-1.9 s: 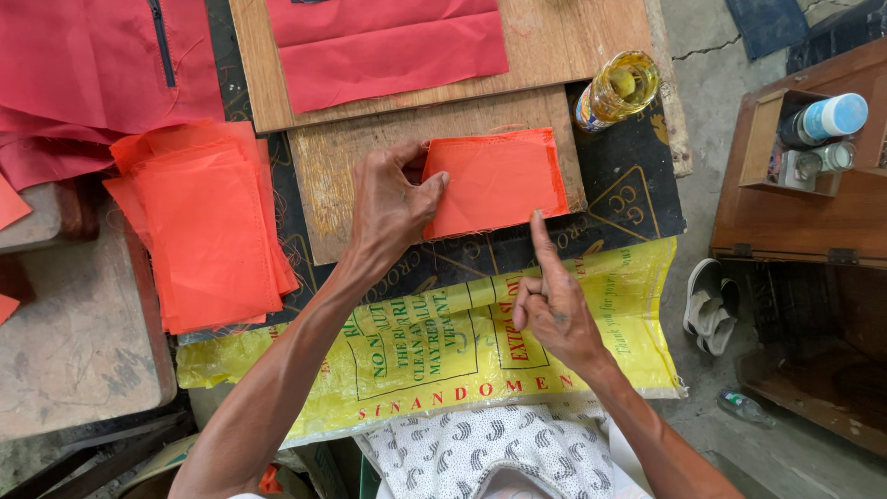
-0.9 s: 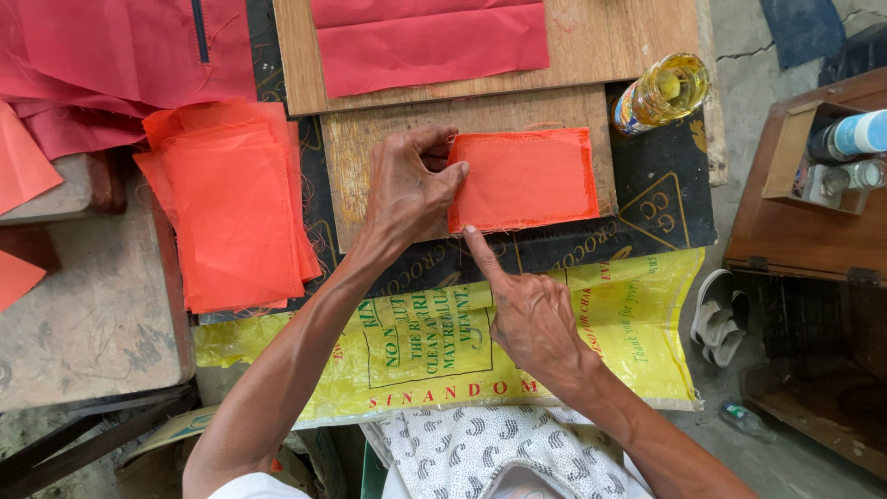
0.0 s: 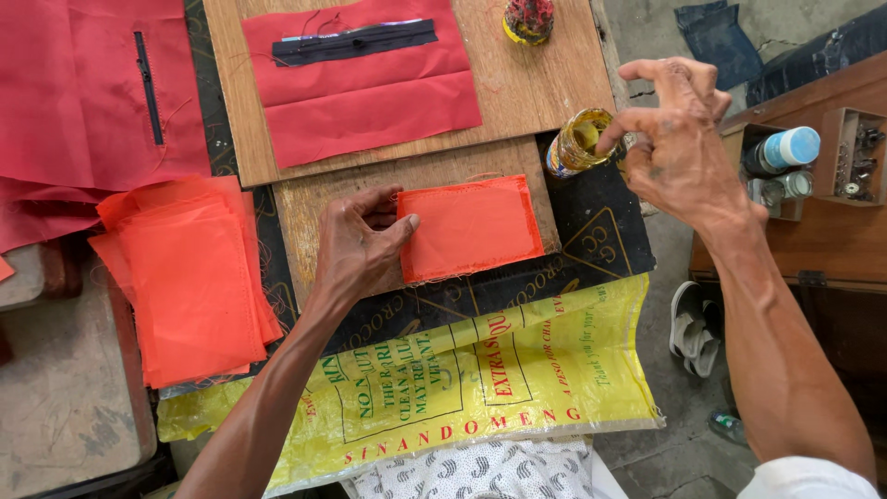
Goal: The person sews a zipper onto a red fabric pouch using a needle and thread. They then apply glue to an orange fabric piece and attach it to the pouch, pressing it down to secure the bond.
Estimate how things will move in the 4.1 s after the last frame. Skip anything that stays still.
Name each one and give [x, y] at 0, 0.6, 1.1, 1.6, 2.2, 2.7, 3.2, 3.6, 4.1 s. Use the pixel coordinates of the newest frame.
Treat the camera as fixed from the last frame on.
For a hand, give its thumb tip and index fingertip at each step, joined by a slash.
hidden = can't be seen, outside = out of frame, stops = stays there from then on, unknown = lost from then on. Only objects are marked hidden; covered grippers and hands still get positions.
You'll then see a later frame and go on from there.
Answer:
orange fabric piece: [468, 227] [471, 221] [470, 224] [467, 224] [470, 224] [468, 233] [492, 232] [489, 226] [491, 224]
left hand: [414, 219]/[397, 185] [416, 216]/[399, 182] [415, 218]/[401, 183] [412, 216]/[400, 181] [413, 214]/[399, 181] [425, 193]/[411, 177] [480, 228]/[462, 159] [448, 220]/[444, 210] [481, 221]/[493, 160]
right hand: [645, 153]/[604, 153] [623, 246]/[604, 230] [522, 330]/[517, 249] [476, 340]/[433, 270] [484, 340]/[444, 267] [600, 258]/[613, 177] [577, 252]/[596, 175] [594, 257]/[613, 181] [630, 231]/[698, 127]

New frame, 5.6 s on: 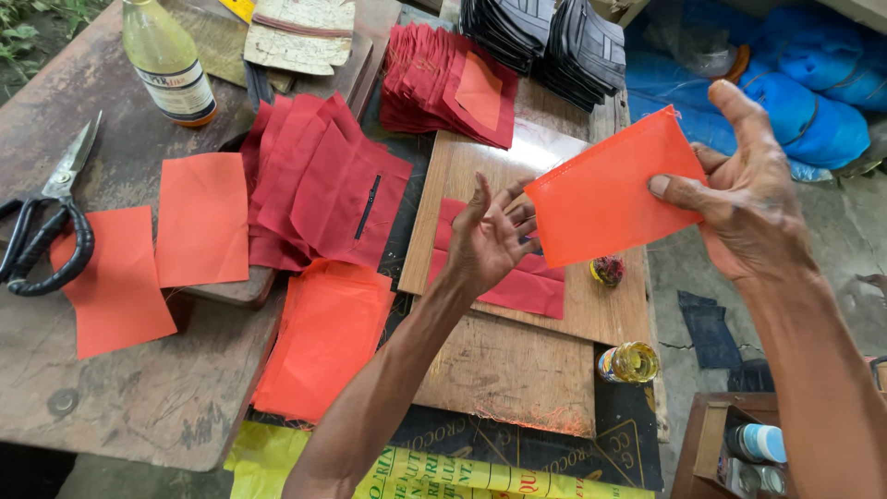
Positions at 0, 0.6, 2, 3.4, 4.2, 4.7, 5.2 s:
orange fabric piece: [613, 190] [565, 191] [525, 215] stops
left hand: [476, 180]/[535, 180] [514, 184]/[495, 140] [489, 201]/[477, 166] [472, 201]/[467, 158] [466, 204]/[474, 163] [479, 231]/[479, 165] [477, 239]/[482, 171]
right hand: [657, 183]/[721, 84] [613, 190]/[643, 146] [587, 236]/[603, 181] [571, 249]/[596, 179] [575, 250]/[599, 185] [570, 263]/[594, 185] [569, 263]/[593, 183]

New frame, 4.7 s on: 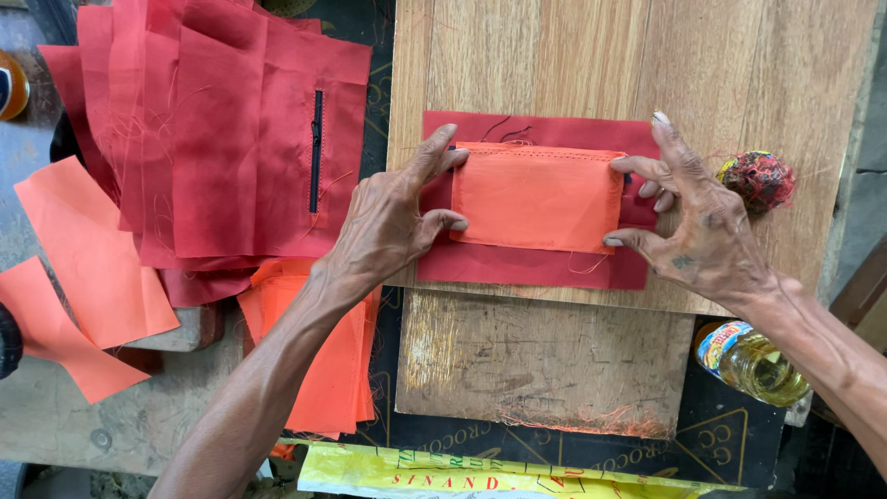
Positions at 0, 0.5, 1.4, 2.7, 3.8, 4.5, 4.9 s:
left hand: [462, 223]/[441, 117] [460, 234]/[450, 126] [429, 201]/[404, 105] [631, 45]/outside [562, 224]/[564, 119] [551, 247]/[566, 143] [552, 246]/[565, 140]
right hand: [611, 246]/[666, 114] [609, 247]/[663, 114] [613, 250]/[666, 117] [608, 249]/[682, 110] [618, 241]/[694, 99] [672, 169]/[774, 40] [648, 64]/[705, 4]

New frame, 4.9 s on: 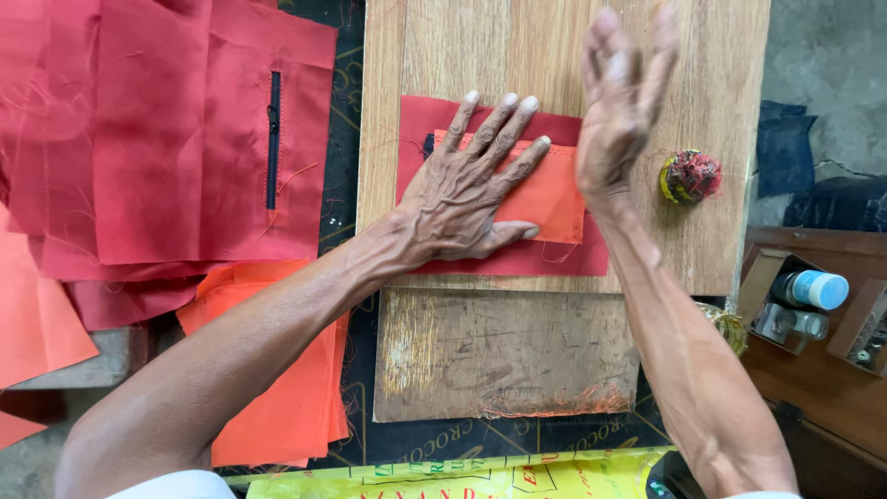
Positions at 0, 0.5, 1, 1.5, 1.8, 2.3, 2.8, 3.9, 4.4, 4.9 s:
orange fabric piece: [521, 191] [526, 192] [527, 188] [525, 186] [526, 183] [523, 182] [532, 180] [527, 184] [536, 189] [548, 172]
red fabric panel with zipper: [504, 189] [504, 189] [504, 189] [504, 189] [504, 189] [504, 189] [504, 189] [508, 187] [523, 192] [547, 175]
left hand: [538, 234]/[544, 134] [539, 233]/[547, 136] [540, 231]/[548, 131] [540, 234]/[549, 129] [539, 199]/[548, 110] [535, 203]/[546, 123] [532, 201]/[546, 122] [524, 204]/[551, 120] [540, 218]/[568, 131] [532, 154]/outside
right hand: [611, 69]/[650, 22] [657, 67]/[693, 18] [645, 116]/[676, 69] [599, 148]/[640, 109] [601, 141]/[635, 104] [584, 143]/[630, 105] [633, 143]/[684, 105] [613, 125]/[597, 54] [580, 172]/[611, 56] [624, 153]/outside

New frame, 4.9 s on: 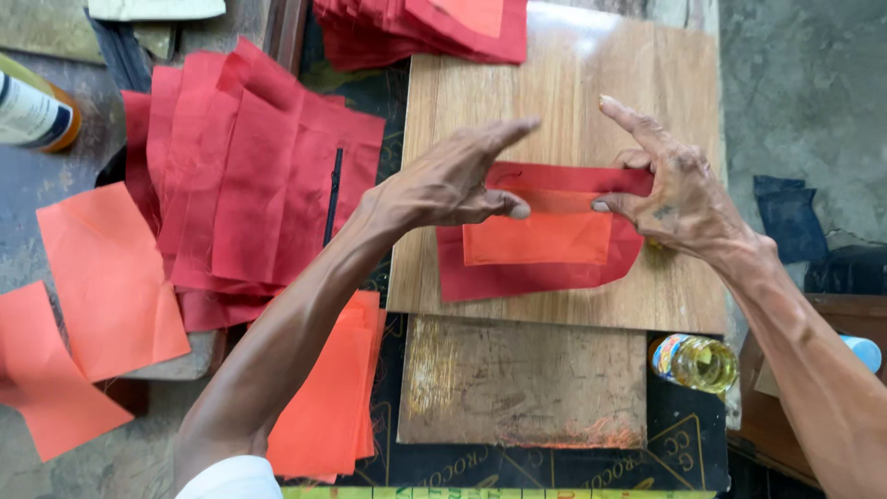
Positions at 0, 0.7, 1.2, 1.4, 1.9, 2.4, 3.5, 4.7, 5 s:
orange fabric piece: [536, 229] outside outside outside outside outside outside hidden hidden
red fabric panel with zipper: [538, 233] outside outside outside outside outside outside hidden hidden
red fabric panel with zipper: [295, 191] [295, 191] [295, 191] [295, 191] [295, 191] [296, 172] [328, 242] [555, 408] [546, 328]
left hand: [523, 215]/[528, 116] outside outside outside [561, 297]/[532, 230] [327, 144]/[325, 151] [315, 201]/[334, 189] [518, 306]/[538, 305] [449, 231]/[475, 244]
right hand: [594, 216]/[608, 106] [759, 236]/[771, 222] [750, 252]/[761, 239] [753, 266]/[772, 242] [625, 238]/[620, 181] [636, 356]/[672, 309] [638, 457]/[694, 412] [641, 419]/[638, 294] [608, 302]/[609, 229]

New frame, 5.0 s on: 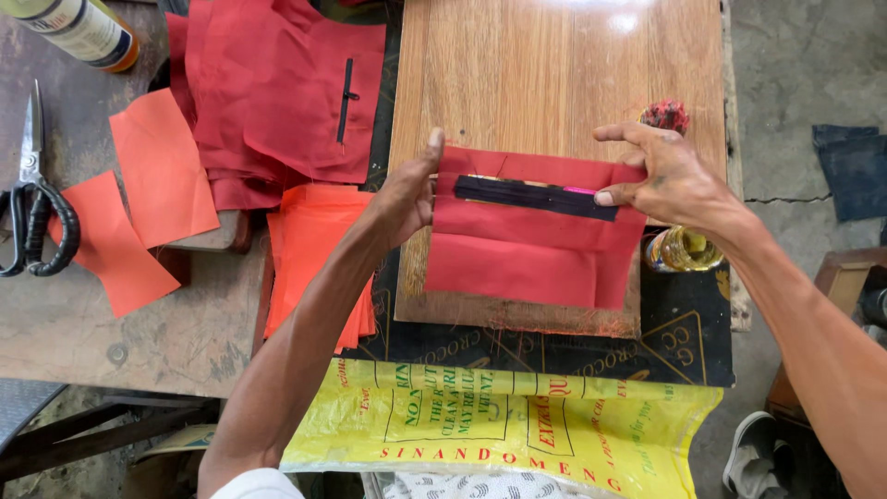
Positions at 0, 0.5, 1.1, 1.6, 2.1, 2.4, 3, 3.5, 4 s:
red fabric panel with zipper: [535, 226] [534, 201] [536, 196] [518, 147] [513, 139] stops
orange fabric piece: [313, 256] [313, 256] [313, 256] [313, 256] [313, 256] [313, 256] [313, 256] [313, 256] [343, 251]
left hand: [441, 136]/[472, 160] [487, 203]/[488, 187] [515, 210]/[503, 170] [509, 156]/[489, 119] [461, 117]/[449, 87] [457, 104]/[454, 82] [436, 105]/[437, 81] [421, 163]/[410, 129] [342, 259]/[336, 256]
right hand: [600, 203]/[600, 134] [566, 134]/[579, 90] [498, 115]/[543, 37] [556, 139]/[570, 91] [533, 146]/[551, 84] [532, 136]/[552, 74] [607, 129]/[620, 99] [527, 201]/[523, 176] [528, 227]/[537, 183]

